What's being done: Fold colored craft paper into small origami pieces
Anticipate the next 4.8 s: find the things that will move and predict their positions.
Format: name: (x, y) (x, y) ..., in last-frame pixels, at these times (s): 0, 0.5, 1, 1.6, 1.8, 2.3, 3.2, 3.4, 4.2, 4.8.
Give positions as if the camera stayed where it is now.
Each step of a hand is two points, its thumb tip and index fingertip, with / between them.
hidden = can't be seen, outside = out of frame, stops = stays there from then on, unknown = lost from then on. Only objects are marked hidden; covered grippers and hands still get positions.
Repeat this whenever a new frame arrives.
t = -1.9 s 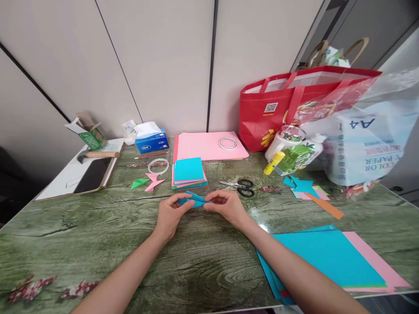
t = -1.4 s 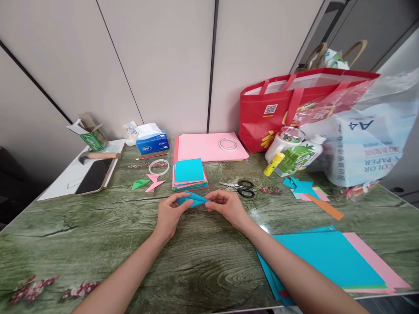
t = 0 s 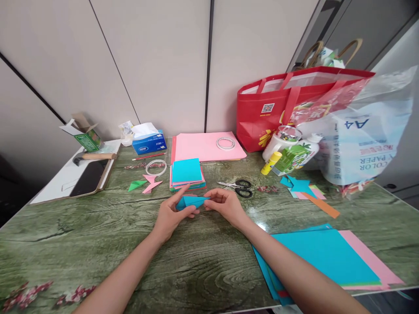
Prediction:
left hand: (196, 207)/(189, 185) (196, 208)/(190, 187) (195, 206)/(191, 187) (194, 206)/(193, 197) (194, 207)/(194, 198) (196, 208)/(196, 200) stops

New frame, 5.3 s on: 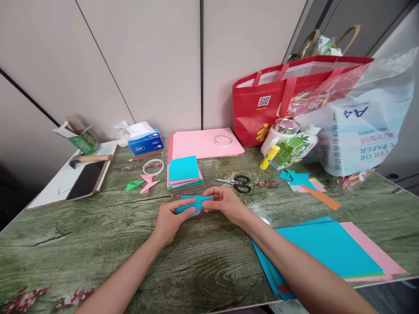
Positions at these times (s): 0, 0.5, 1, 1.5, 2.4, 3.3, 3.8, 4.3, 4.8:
folded blue origami paper: (195, 203) (194, 203) (194, 202) (195, 203) (197, 213) (192, 210) (199, 222) (200, 227) (202, 232)
left hand: (196, 209)/(195, 201) (195, 209)/(193, 200) (195, 208)/(196, 200) (198, 212)/(197, 200) (199, 212)/(199, 207) (194, 206)/(193, 210) (202, 218)/(201, 222) (206, 223)/(200, 230) (208, 225)/(202, 235)
right hand: (203, 205)/(203, 197) (201, 207)/(200, 199) (198, 210)/(199, 201) (200, 210)/(199, 198) (200, 209)/(200, 202) (199, 209)/(199, 202) (199, 209)/(198, 205) (198, 209)/(200, 211) (198, 207)/(199, 209)

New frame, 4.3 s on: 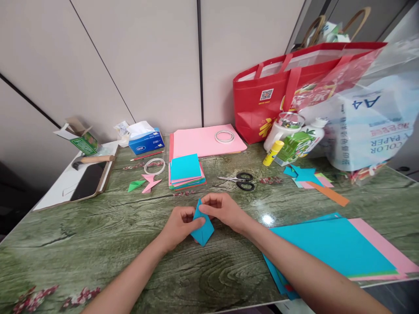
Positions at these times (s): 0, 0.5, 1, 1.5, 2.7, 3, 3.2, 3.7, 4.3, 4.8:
folded blue origami paper: (202, 226) (205, 231) (203, 224) (201, 226) (196, 216) (194, 211) (191, 204) (202, 219) (191, 204) (195, 199)
left hand: (208, 223)/(202, 229) (210, 225)/(205, 234) (208, 218)/(205, 225) (208, 218)/(201, 231) (203, 214)/(201, 221) (200, 207)/(198, 215) (196, 203)/(196, 209) (201, 208)/(199, 219) (187, 198)/(188, 203) (196, 204)/(196, 210)
right hand: (200, 208)/(202, 210) (200, 206)/(201, 208) (201, 207)/(205, 207) (205, 212)/(201, 210) (208, 208)/(204, 197) (212, 192)/(213, 188) (201, 205)/(202, 204) (203, 209)/(203, 213) (199, 209)/(200, 202) (202, 199)/(204, 189)

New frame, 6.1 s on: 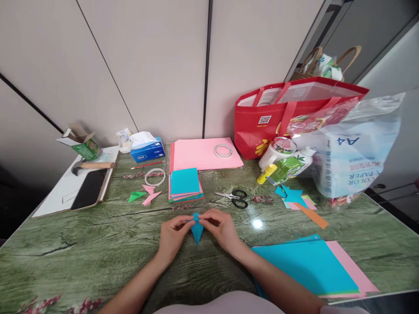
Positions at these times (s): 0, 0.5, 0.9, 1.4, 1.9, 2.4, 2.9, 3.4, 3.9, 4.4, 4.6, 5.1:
right hand: (200, 222)/(198, 219) (200, 222)/(198, 222) (200, 222)/(197, 221) (200, 222)/(197, 223) (200, 224)/(198, 226) (200, 225)/(199, 227) (199, 225)/(198, 224) (200, 223)/(199, 224) (200, 224)/(200, 227) (199, 227)/(199, 218) (199, 226)/(199, 221) (198, 227)/(201, 227)

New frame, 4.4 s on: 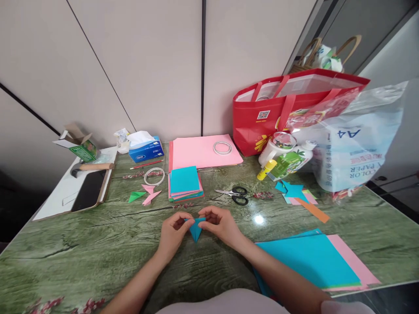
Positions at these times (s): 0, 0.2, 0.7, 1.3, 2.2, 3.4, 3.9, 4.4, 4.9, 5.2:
folded blue origami paper: (196, 229) (196, 230) (195, 234) (195, 215) (196, 215) (197, 216) (190, 215) (191, 218) (191, 221) (192, 223)
left hand: (194, 221)/(192, 222) (196, 223)/(196, 220) (196, 224)/(197, 226) (193, 220)/(189, 205) (196, 219)/(198, 215) (197, 222)/(193, 223) (194, 219)/(194, 219) (196, 220)/(197, 221) (195, 221)/(196, 216) (195, 223)/(194, 220)
right hand: (199, 225)/(199, 217) (199, 224)/(200, 219) (198, 226)/(202, 226) (206, 220)/(204, 221) (201, 221)/(201, 220) (200, 224)/(203, 222) (200, 223)/(201, 219) (200, 222)/(202, 220) (201, 223)/(203, 223) (203, 217)/(201, 225)

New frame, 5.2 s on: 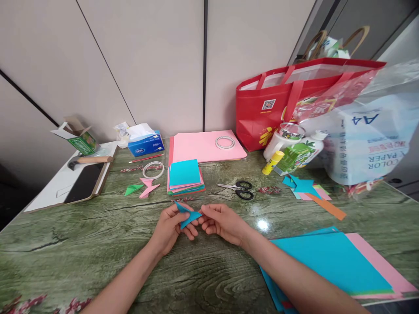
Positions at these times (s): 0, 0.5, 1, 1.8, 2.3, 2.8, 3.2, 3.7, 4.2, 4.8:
folded blue origami paper: (190, 215) (193, 221) (192, 219) (196, 220) (197, 220) (198, 221) (198, 222) (199, 220) (198, 212) (200, 213)
left hand: (193, 214)/(192, 212) (196, 217)/(196, 217) (197, 217)/(196, 215) (200, 218)/(197, 223) (200, 219)/(196, 224) (201, 218)/(195, 223) (202, 220)/(199, 223) (202, 221)/(200, 224) (199, 215)/(197, 219) (195, 209)/(199, 221)
right hand: (202, 209)/(200, 218) (200, 214)/(201, 228) (199, 217)/(205, 227) (199, 214)/(202, 230) (198, 217)/(203, 225) (197, 214)/(203, 224) (199, 215)/(208, 227) (201, 214)/(209, 225) (200, 213)/(203, 211) (201, 217)/(202, 216)

